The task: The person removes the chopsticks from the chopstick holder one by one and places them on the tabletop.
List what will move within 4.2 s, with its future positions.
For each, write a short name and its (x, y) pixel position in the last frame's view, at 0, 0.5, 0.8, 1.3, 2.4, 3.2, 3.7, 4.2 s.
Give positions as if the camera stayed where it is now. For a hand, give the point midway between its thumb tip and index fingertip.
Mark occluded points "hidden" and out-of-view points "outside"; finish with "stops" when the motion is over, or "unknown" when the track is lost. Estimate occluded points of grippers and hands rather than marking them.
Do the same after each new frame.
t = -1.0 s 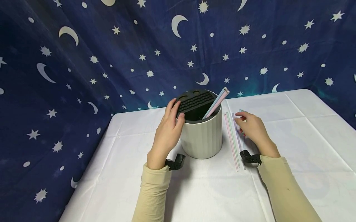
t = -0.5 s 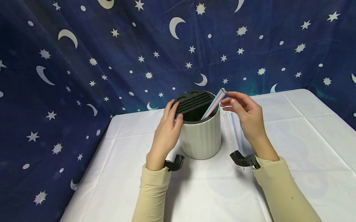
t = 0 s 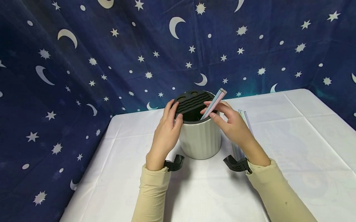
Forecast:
light blue chopstick: (211, 105) (221, 103) (238, 98) (273, 93) (258, 127) stops
right hand: (209, 111) (215, 108) (240, 96) (289, 83) (259, 121) (256, 118) (234, 103) (216, 106)

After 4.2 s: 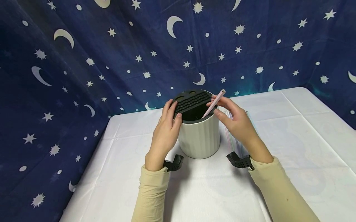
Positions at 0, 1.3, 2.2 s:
pink chopstick: (212, 105) (239, 95) (271, 103)
right hand: (215, 106) (239, 95) (274, 90)

